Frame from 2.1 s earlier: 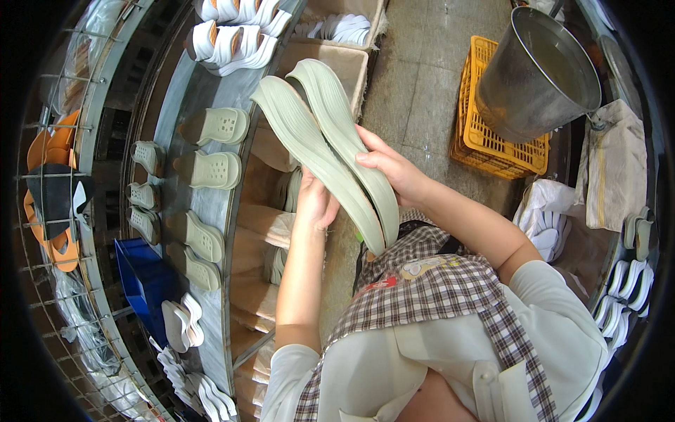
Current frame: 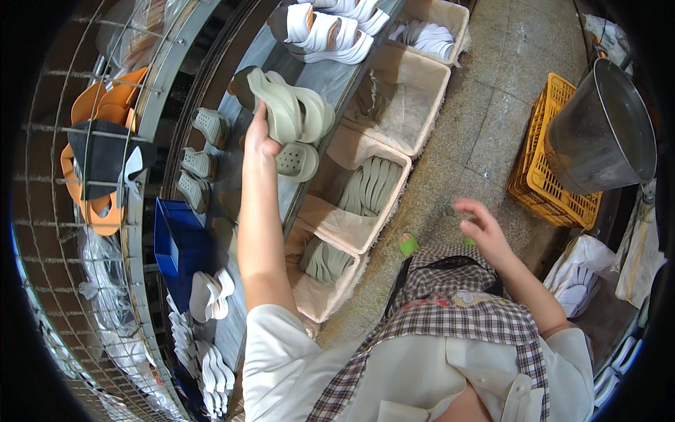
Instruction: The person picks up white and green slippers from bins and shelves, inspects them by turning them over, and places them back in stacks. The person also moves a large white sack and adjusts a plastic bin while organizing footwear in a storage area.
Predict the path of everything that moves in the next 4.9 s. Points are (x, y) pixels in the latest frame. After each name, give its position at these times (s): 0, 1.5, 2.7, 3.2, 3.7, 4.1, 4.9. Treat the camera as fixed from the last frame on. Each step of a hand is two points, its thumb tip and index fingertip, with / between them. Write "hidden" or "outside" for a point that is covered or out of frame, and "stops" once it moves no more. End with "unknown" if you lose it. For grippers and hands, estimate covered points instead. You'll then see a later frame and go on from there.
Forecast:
green sole with tan tread: (207, 123) (231, 188) (361, 288) (353, 296) (322, 297) (304, 302) (284, 311)
green sole with tan tread: (218, 131) (251, 172) (382, 292) (377, 299) (351, 287) (332, 275) (400, 264)
left hand: (261, 99)/(282, 96) (241, 237)/(246, 218) (360, 272)/(378, 270) (353, 279)/(372, 276) (334, 288)/(331, 265) (336, 298)/(333, 277) (283, 301)/(313, 272)
right hand: (462, 224)/(456, 208) (343, 234)/(347, 200) (390, 268)/(371, 281) (390, 270)/(371, 284) (361, 310)/(351, 274) (374, 312)/(346, 283) (440, 275)/(406, 264)

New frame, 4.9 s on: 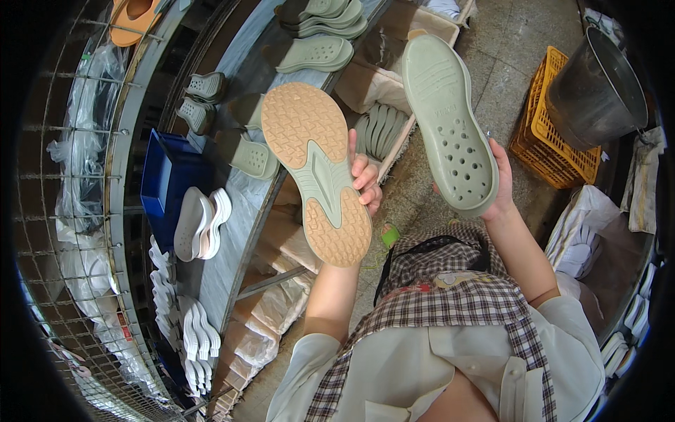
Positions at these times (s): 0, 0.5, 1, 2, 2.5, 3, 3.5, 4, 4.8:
green sole with tan tread: (316, 174) (376, 165) (284, 36) (298, 35) stops
green sole with tan tread: (449, 124) (409, 165) (320, 46) (311, 49) stops
green sole with tan tread: (204, 83) (204, 83) (204, 83) (201, 85) (236, 120) (368, 174) (394, 190) (391, 197) (386, 193)
green sole with tan tread: (214, 91) (214, 91) (214, 91) (213, 89) (248, 110) (372, 127) (419, 188) (413, 205) (410, 190)
left hand: (311, 172)/(353, 134) (387, 157)/(404, 156) (276, 41)/(292, 37) (210, 89)/(214, 89) (236, 162)/(242, 148) (391, 227)/(361, 194) (390, 184)/(400, 183) (386, 195)/(399, 195) (378, 182)/(389, 179)
right hand: (489, 140)/(453, 132) (424, 185)/(414, 155) (453, 214)/(451, 201) (421, 238)/(423, 236) (393, 171)/(394, 152) (424, 154)/(389, 156) (427, 165)/(400, 181) (429, 172)/(409, 190) (423, 161)/(400, 176)

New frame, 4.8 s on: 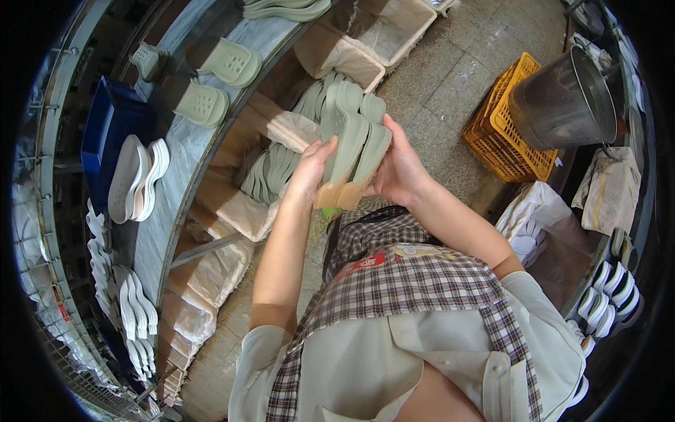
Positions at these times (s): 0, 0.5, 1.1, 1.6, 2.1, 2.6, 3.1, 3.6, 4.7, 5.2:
green sole with tan tread: (343, 148) (316, 116) (315, 132) (257, 130) (258, 133) (279, 138) (186, 74) (211, 56) hidden (202, 44)
green sole with tan tread: (369, 148) (357, 106) (348, 123) (405, 92) (397, 98) (357, 109) (221, 68) (243, 67) hidden (230, 54)
green sole with tan tread: (146, 58) (146, 58) (146, 58) (146, 58) (146, 58) (146, 58) (146, 58) (146, 58) (186, 47) (355, 121)
green sole with tan tread: (156, 65) (156, 65) (156, 65) (156, 65) (156, 65) (156, 65) (156, 65) (156, 65) (225, 47) (391, 135)
left hand: (333, 136)/(344, 136) (323, 127)/(317, 100) (319, 127)/(333, 117) (247, 150)/(289, 123) (247, 150)/(281, 117) (289, 129)/(307, 114) (176, 62)/(194, 58) (190, 58)/(193, 58) (190, 147)/(195, 114) (326, 106)/(332, 96)
right hand: (388, 118)/(357, 134) (372, 147)/(358, 103) (373, 160)/(366, 124) (465, 121)/(420, 100) (458, 121)/(409, 103) (396, 149)/(374, 112) (371, 163)/(364, 148) (365, 158)/(365, 149) (317, 112)/(324, 80) (415, 115)/(372, 99)

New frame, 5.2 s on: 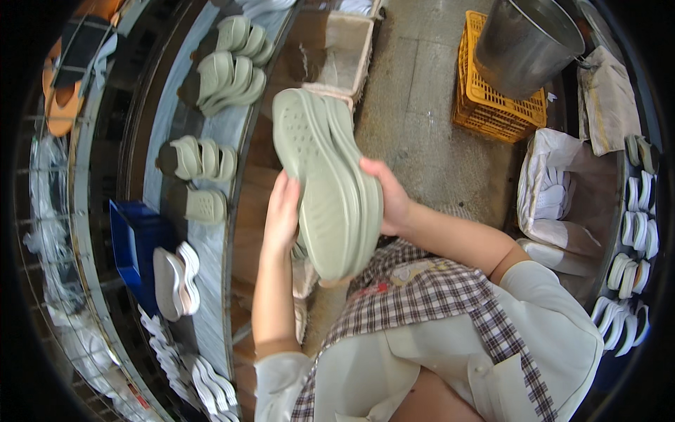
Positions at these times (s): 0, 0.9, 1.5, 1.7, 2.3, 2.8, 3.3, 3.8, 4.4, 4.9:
green sole with tan tread: (320, 185) (346, 186) (286, 185) (305, 184) (259, 206) (309, 199) (207, 285) (195, 287) (173, 260) (190, 194)
green sole with tan tread: (359, 179) (371, 174) (327, 152) (336, 168) (378, 134) (342, 182) (184, 295) (173, 298) (189, 240) (210, 200)
left hand: (294, 180)/(300, 164) (341, 181)/(341, 173) (313, 178)/(322, 163) (311, 178)/(330, 167) (269, 215)/(293, 192) (318, 195)/(329, 178) (214, 295)/(220, 262) (211, 299)/(211, 273) (175, 255)/(176, 238) (171, 207)/(182, 204)
right hand: (363, 158)/(328, 156) (373, 160)/(354, 158) (369, 182)/(345, 150) (365, 184)/(347, 167) (428, 152)/(379, 145) (363, 216)/(341, 185) (337, 248)/(324, 234) (337, 247)/(329, 238) (341, 240)/(334, 231) (391, 218)/(385, 213)

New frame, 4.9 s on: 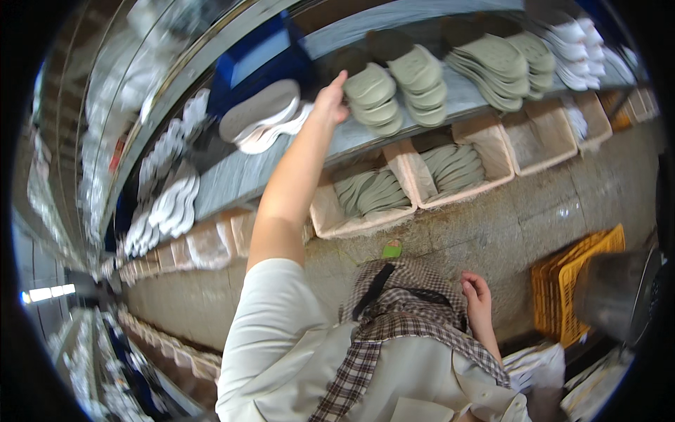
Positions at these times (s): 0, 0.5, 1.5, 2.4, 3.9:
pair of white soles with gray tread: hidden (204, 113) (204, 113) (179, 129) (184, 313)
left hand: (343, 72)/(350, 81) (314, 260)/(312, 242) (261, 309)/(266, 308) (246, 306)/(246, 303) (185, 313)/(185, 304)
right hand: (464, 285)/(464, 277) (423, 274)/(424, 268) (223, 118)/(230, 110) (182, 129)/(181, 131) (162, 308)/(163, 306)

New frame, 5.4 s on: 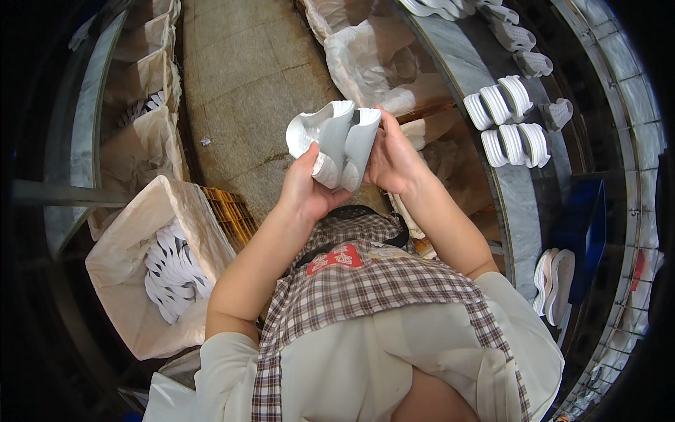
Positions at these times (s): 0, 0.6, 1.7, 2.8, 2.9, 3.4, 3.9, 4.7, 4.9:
pair of white soles with gray tread: (335, 145) (336, 142) (315, 116) (345, 112) (351, 113) (340, 124) (341, 120) (335, 119) (330, 119)
left hand: (313, 141)/(336, 142) (318, 139)/(336, 139) (296, 119)/(317, 104) (328, 152)/(326, 114) (328, 152)/(326, 113) (324, 118)/(328, 100) (327, 118)/(322, 91) (326, 126)/(316, 96) (319, 127)/(315, 100)
right hand: (377, 108)/(343, 123) (376, 107)/(343, 120) (382, 134)/(351, 100) (363, 179)/(361, 119) (366, 178)/(362, 120) (387, 136)/(366, 112) (397, 147)/(372, 122) (392, 166)/(370, 133) (385, 172)/(365, 131)

